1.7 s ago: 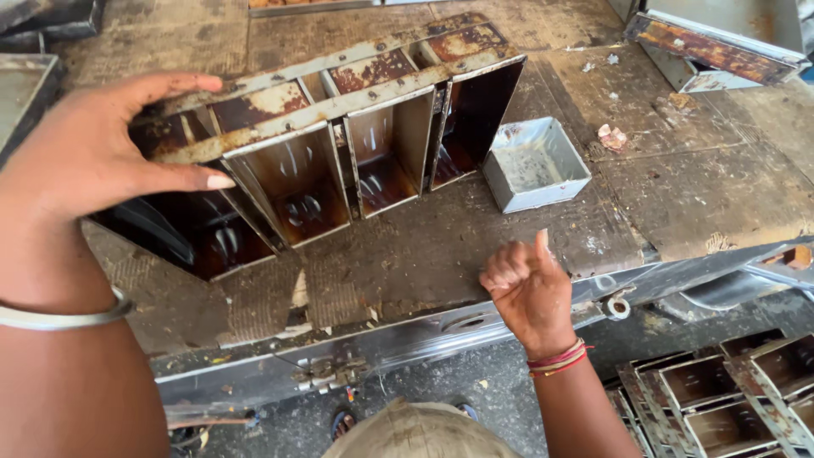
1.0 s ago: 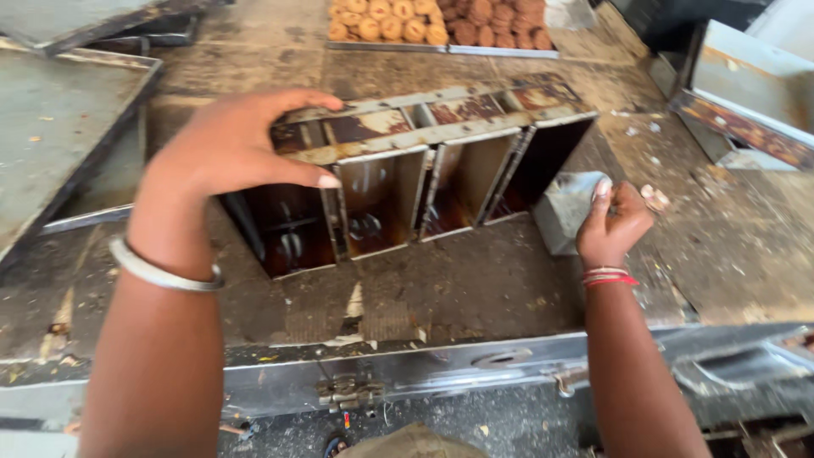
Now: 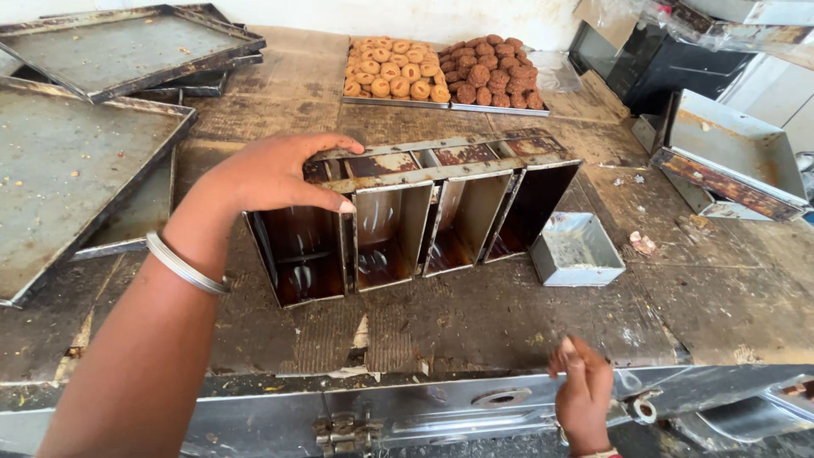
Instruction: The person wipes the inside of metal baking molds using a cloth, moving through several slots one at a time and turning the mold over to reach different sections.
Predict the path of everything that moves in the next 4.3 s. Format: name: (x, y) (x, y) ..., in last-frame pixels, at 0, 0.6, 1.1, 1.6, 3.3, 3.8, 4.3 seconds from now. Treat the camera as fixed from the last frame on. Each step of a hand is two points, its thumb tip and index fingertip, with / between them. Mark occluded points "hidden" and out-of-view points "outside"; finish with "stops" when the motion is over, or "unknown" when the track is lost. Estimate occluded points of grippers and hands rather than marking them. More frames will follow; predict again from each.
four-slot metal baking mold: (410, 214) (412, 217) (418, 214) (413, 216) (416, 218) (408, 217) (381, 108)
left hand: (347, 215)/(358, 150) (349, 223)/(357, 156) (348, 218)/(356, 151) (344, 219)/(353, 153) (370, 214)/(364, 143) (295, 229)/(267, 188) outside
right hand: (568, 346)/(557, 367) (574, 274)/(575, 269) (562, 270)/(552, 246) (560, 274)/(551, 271) unknown

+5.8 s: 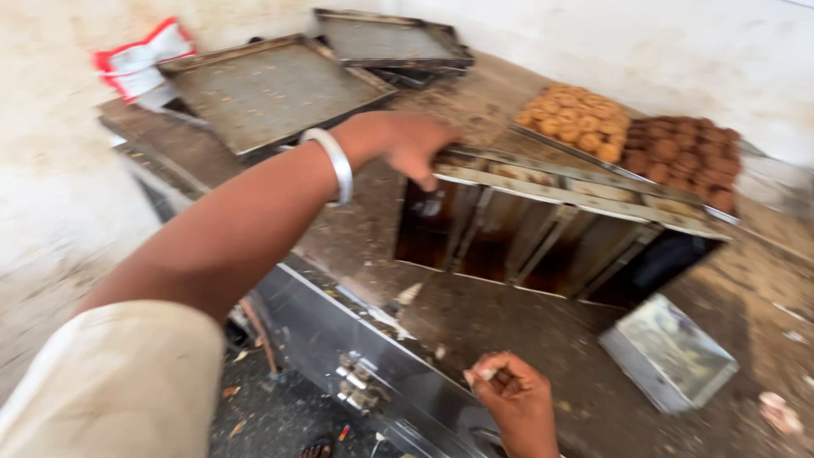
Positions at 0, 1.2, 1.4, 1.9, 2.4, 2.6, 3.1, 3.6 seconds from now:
four-slot metal baking mold: (547, 232) (479, 206) (478, 208) (464, 205) (459, 210) (458, 210) (460, 213) (456, 228)
left hand: (426, 193)/(463, 132) (430, 175)/(466, 138) (428, 175)/(465, 138) (410, 183)/(460, 139) (411, 174)/(456, 143) (411, 173)/(455, 140) (390, 194)/(447, 136) (392, 200)/(436, 138)
right hand: (478, 380)/(485, 374) (324, 208)/(360, 182) (311, 185)/(357, 166) (341, 238)/(372, 252) (371, 242)/(420, 220) (356, 214)/(413, 199) (394, 281)/(418, 292) (612, 381)/(642, 371)

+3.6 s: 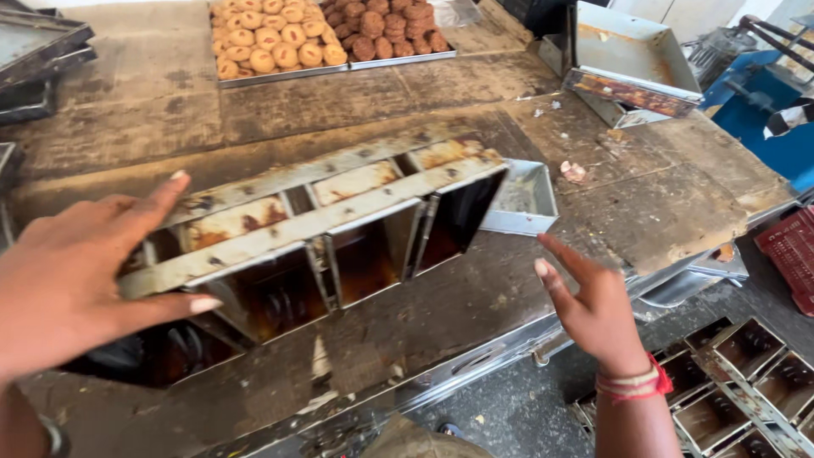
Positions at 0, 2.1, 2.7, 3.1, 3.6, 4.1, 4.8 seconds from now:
four-slot metal baking mold: (305, 261) (301, 252) (316, 241) (314, 245) (314, 254) (317, 248) (308, 253)
left hand: (205, 307)/(174, 185) (215, 288)/(195, 171) (203, 308)/(184, 188) (195, 307)/(179, 190) (194, 310)/(183, 194) (195, 304)/(183, 188) (191, 315)/(201, 179)
right hand: (537, 266)/(541, 237) (502, 199)/(536, 187) (397, 284)/(368, 254) (315, 318)/(328, 284) (313, 315)/(342, 304) (320, 331)/(346, 280) (414, 292)/(399, 259)

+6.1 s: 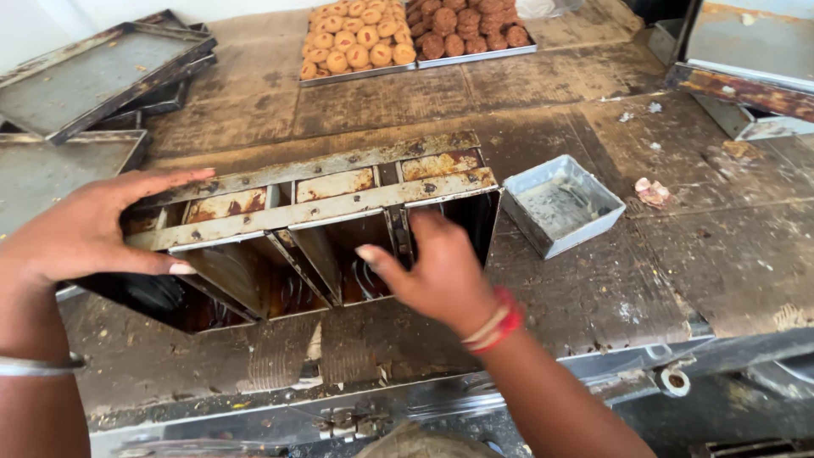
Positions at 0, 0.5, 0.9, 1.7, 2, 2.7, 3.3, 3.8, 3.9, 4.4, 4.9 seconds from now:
four-slot metal baking mold: (282, 242) (285, 243) (274, 250) (306, 235) (311, 237) (293, 254) outside outside outside outside outside
left hand: (188, 274)/(207, 178) (186, 269)/(200, 167) (195, 267)/(196, 170) (193, 268)/(196, 174) (206, 261)/(203, 171) (311, 279)/(269, 162) outside outside outside outside outside
right hand: (367, 254)/(406, 237) (416, 331)/(468, 333) (527, 254)/(571, 186) (516, 320)/(503, 324) (493, 347)/(491, 353) outside outside outside outside outside outside

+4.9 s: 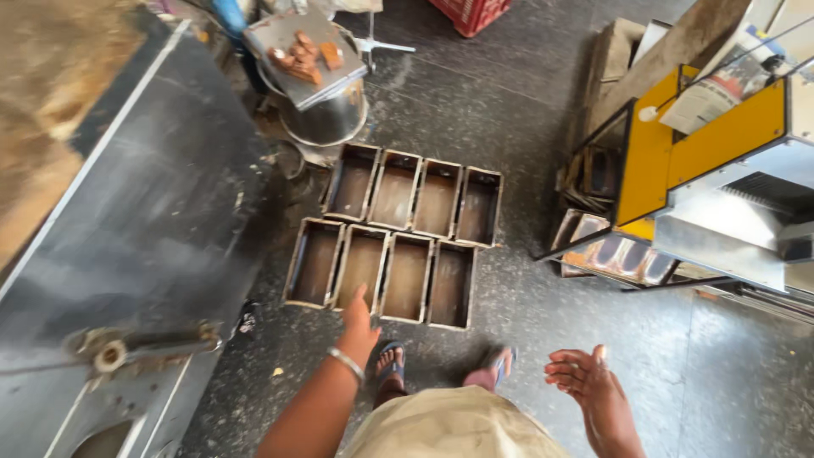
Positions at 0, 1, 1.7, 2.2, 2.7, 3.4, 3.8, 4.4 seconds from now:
four-slot metal baking mold: (382, 272) (457, 213) hidden hidden hidden hidden hidden hidden
left hand: (370, 282)/(366, 295) (538, 150)/(523, 150) outside outside outside outside outside outside
right hand: (603, 351)/(556, 362) (661, 62)/(633, 90) outside outside outside outside outside outside

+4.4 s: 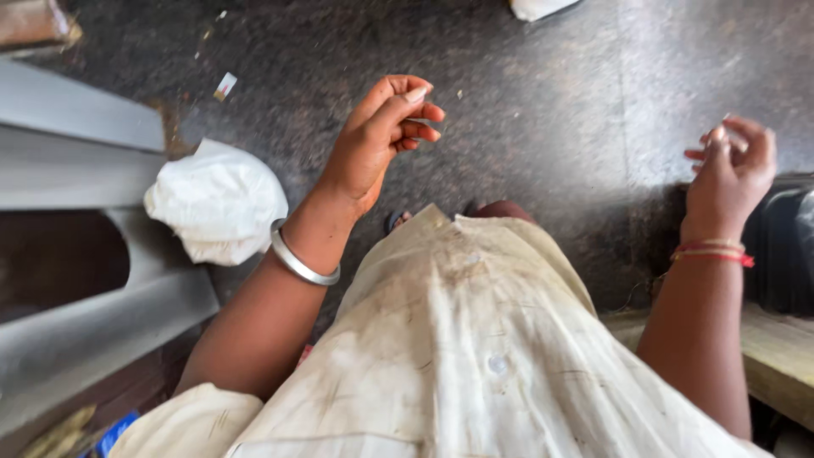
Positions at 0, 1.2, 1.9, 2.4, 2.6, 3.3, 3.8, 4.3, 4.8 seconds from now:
left hand: (413, 95)/(426, 94) outside outside outside outside outside outside outside outside
right hand: (719, 134)/(726, 122) outside outside outside outside outside outside outside outside

